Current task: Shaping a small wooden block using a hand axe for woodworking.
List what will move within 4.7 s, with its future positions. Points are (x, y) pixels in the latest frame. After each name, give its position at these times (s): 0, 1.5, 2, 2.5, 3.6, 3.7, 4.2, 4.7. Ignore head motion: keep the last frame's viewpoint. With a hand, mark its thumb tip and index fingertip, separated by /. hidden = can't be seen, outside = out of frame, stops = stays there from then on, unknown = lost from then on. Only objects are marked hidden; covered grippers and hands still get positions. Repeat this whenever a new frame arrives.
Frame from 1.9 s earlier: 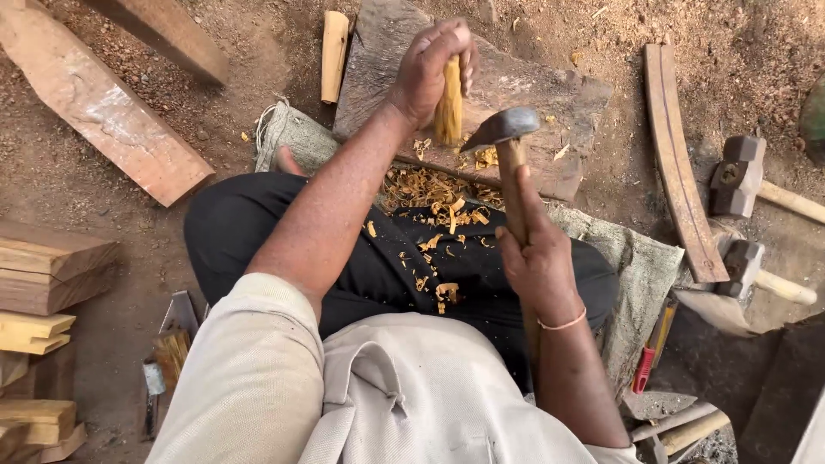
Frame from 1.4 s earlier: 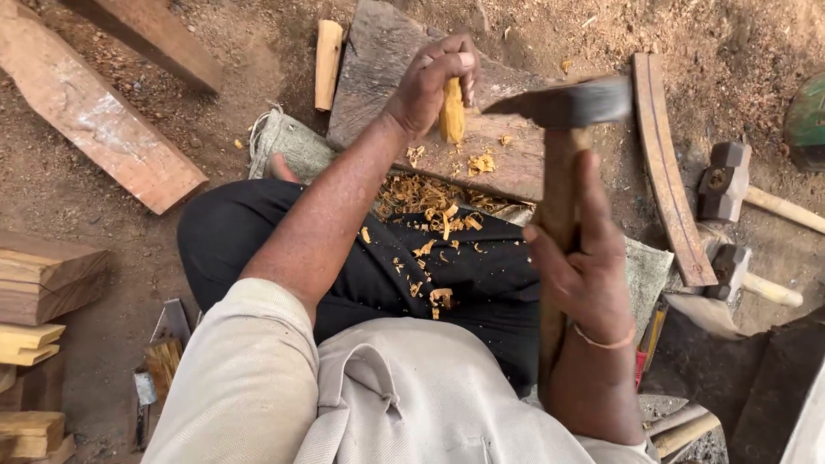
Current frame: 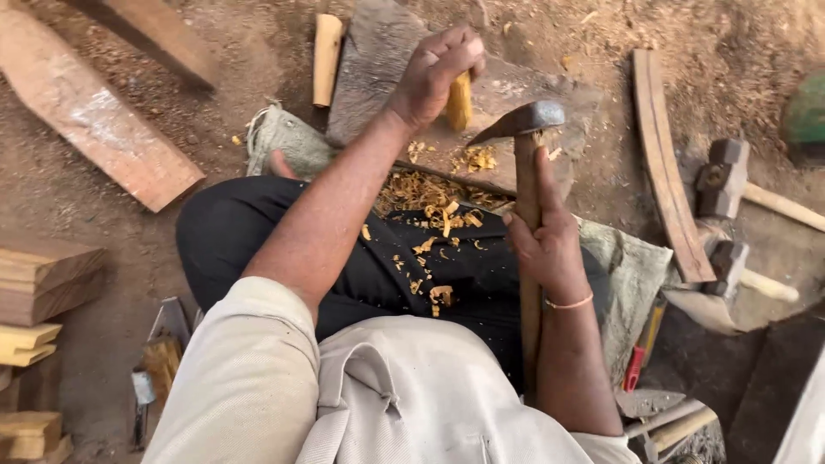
hand axe (adze) with wooden handle: (527, 180) (500, 165) (504, 169) (512, 180) (495, 170) (523, 166) (532, 160) (539, 151)
yellow tapered wooden peg: (459, 93) (454, 92) (451, 90) (452, 85) (444, 90) (447, 88) (445, 80) (440, 86)
left hand: (473, 49)/(474, 67) (460, 55)/(459, 74) (458, 46)/(456, 62) (463, 34)/(466, 51) (458, 51)/(452, 68) (450, 45)/(449, 62) (464, 46)/(458, 57) (454, 41)/(448, 57)
right hand: (513, 219)/(544, 149) (498, 203)/(532, 130) (502, 209)/(528, 140) (497, 223)/(535, 158) (495, 216)/(524, 140) (506, 216)/(539, 138) (510, 217)/(549, 139) (513, 208)/(556, 128)

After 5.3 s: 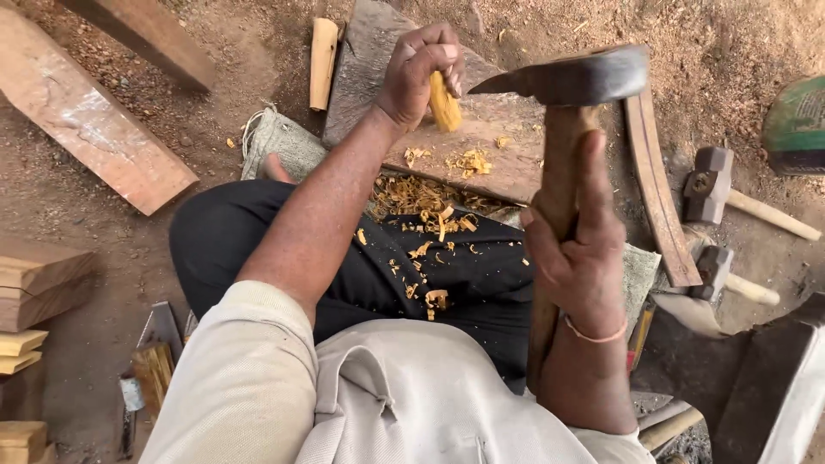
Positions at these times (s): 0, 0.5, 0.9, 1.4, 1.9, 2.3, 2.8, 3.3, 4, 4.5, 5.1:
hand axe (adze) with wooden handle: (562, 174) (500, 180) (530, 170) (497, 164) (491, 168) (519, 168) (519, 173) (526, 161) (542, 180) (540, 164) (544, 158)
yellow tapered wooden peg: (442, 94) (447, 93) (453, 97) (448, 91) (449, 88) (446, 95) (451, 88) (448, 85) (460, 78) (476, 66) (319, 13)
left hand: (450, 53)/(444, 68) (470, 50)/(462, 65) (471, 56)/(468, 74) (460, 45)/(456, 67) (454, 40)/(450, 66) (455, 44)/(455, 77) (455, 36)/(458, 64) (456, 35)/(460, 62) (474, 33)/(482, 31) (471, 108)/(468, 63) (343, 54)/outside
right hand: (525, 209)/(576, 131) (491, 230)/(519, 156) (512, 214)/(558, 139) (491, 209)/(519, 133) (488, 204)/(515, 134) (510, 211)/(544, 135) (503, 217)/(539, 145) (510, 207)/(549, 129) (523, 212)/(569, 147) (518, 199)/(566, 131) (522, 198)/(569, 130)

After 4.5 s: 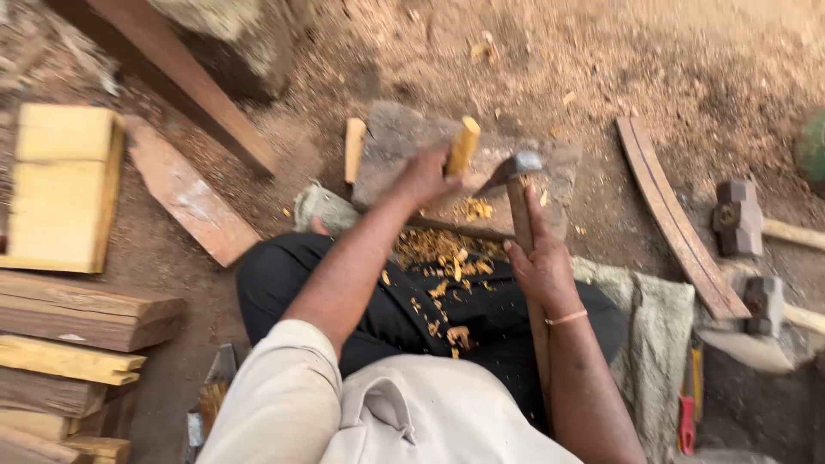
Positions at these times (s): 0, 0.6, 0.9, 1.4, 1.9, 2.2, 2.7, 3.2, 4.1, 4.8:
hand axe (adze) with wooden handle: (520, 213) (522, 208) (517, 207) (512, 204) (520, 206) (532, 170) (553, 170) (535, 169) (535, 176) (538, 185)
yellow tapered wooden peg: (462, 147) (336, 128) stops
left hand: (464, 179)/(457, 147) (355, 151)/(314, 108) (375, 276)/(363, 269) (458, 308)/(457, 256) (285, 300)/(239, 275) (311, 330)/(235, 302) (44, 384)/outside outside outside outside
right hand: (508, 245)/(534, 184) (512, 244)/(537, 183) (508, 245)/(533, 183) (506, 241)/(530, 181) (512, 229)/(529, 178) (523, 201)/(549, 146) (538, 176)/(545, 198) (521, 176)/(525, 189) (523, 206)/(556, 156) (525, 221)/(558, 171)

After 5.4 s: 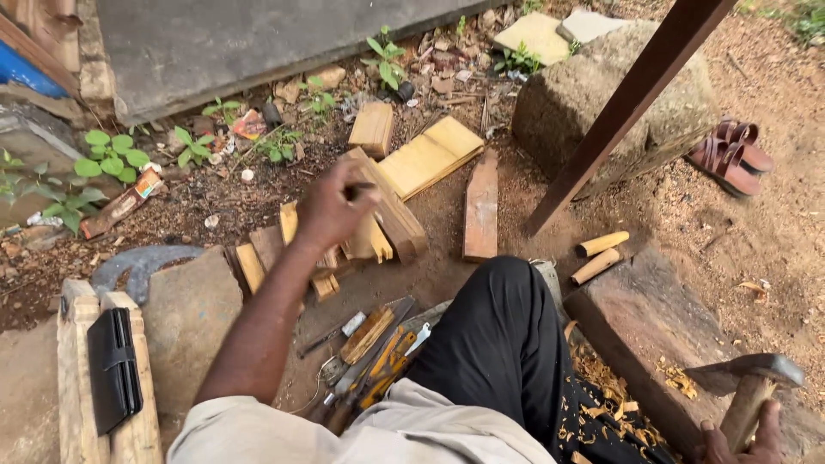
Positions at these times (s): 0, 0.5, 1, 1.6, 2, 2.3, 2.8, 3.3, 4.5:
hand axe (adze) with wooden handle: (745, 406) (735, 397) (744, 395) (759, 418) outside (769, 443) (754, 434) stops
brown cylindrical wooden block: (353, 195) (497, 280) (497, 290) (539, 325) (613, 236) (679, 255) (660, 388) (732, 318) (685, 299)
left hand: (376, 198)/(360, 166) (506, 297)/(506, 257) (513, 308)/(512, 278) (543, 336)/(550, 309) (595, 213)/(639, 231) (662, 224)/(709, 247) (659, 405)/(659, 386) (748, 319)/(766, 322) (689, 252)/(710, 289)
right hand: (715, 426)/(781, 399) (701, 417)/(768, 399) (708, 411)/(781, 392) (716, 427)/(787, 409) outside (725, 448)/(810, 438) (712, 441)/(793, 425) (712, 442)/(791, 426) (703, 442)/(793, 429)

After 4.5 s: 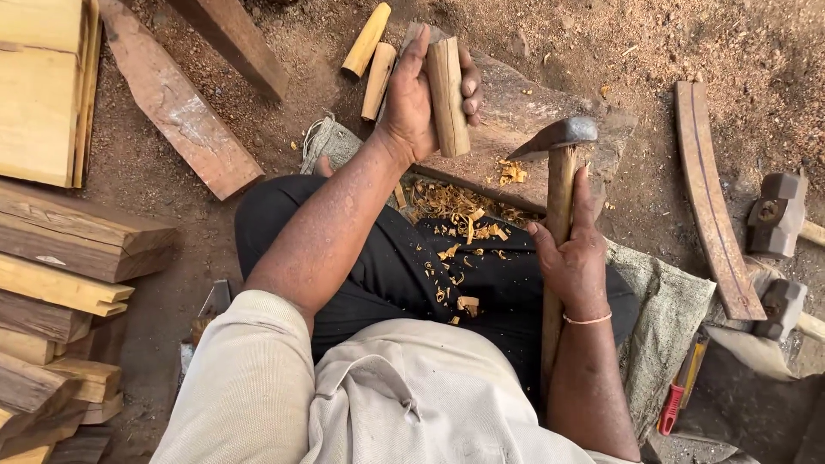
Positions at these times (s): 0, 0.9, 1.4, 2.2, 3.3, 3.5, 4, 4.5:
hand axe (adze) with wooden handle: (559, 191) (562, 198) (562, 205) (562, 205) (660, 219) (548, 194) (614, 197) (681, 203)
brown cylindrical wooden block: (447, 98) (477, 115) (494, 123) (463, 134) (467, 152) stops
left hand: (416, 35)/(465, 65) (490, 123)/(483, 106) (489, 139)/(485, 111) (462, 77)/(489, 102) (482, 113)/(486, 133) (481, 112)/(483, 129) stops
right hand: (528, 227)/(588, 168) (533, 240)/(589, 181) (547, 241)/(618, 189) (545, 247)/(596, 200) (583, 262)/(671, 196) (527, 246)/(567, 176) (568, 246)/(636, 180) (598, 251)/(709, 189)

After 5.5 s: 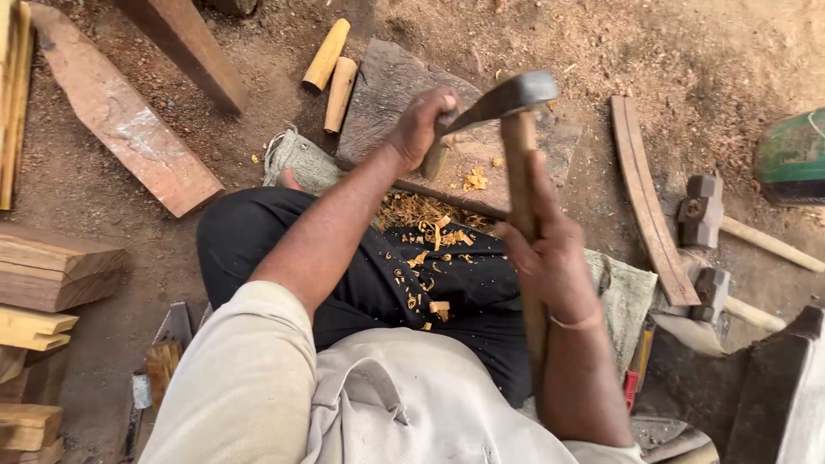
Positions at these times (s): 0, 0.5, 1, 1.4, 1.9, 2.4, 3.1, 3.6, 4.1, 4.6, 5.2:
hand axe (adze) with wooden handle: (521, 174) (505, 185) (650, 194) (559, 182) (527, 186) (518, 187) (498, 193) (498, 192) (500, 189) (499, 181) (502, 176)
brown cylindrical wooden block: (437, 147) (438, 143) (441, 146) (439, 141) (440, 138) (443, 130) (461, 133) (456, 145) (455, 181) (497, 242) (497, 227)
left hand: (451, 101)/(451, 116) (447, 97)/(454, 113) (457, 110)/(461, 119) (452, 101)/(454, 113) (449, 93)/(453, 107) (451, 86)/(456, 98) (479, 96)/(471, 90) (471, 118)/(466, 108) (472, 165)/(455, 153) (501, 238)/(485, 224) (444, 314)/(433, 304)
right hand: (501, 229)/(536, 156) (495, 242)/(515, 173) (581, 246)/(682, 190) (532, 245)/(581, 174) (512, 247)/(544, 179) (504, 245)/(527, 181) (490, 246)/(515, 182) (489, 243)/(514, 184) (484, 246)/(492, 206) (477, 254)/(506, 214) (478, 243)/(509, 215)

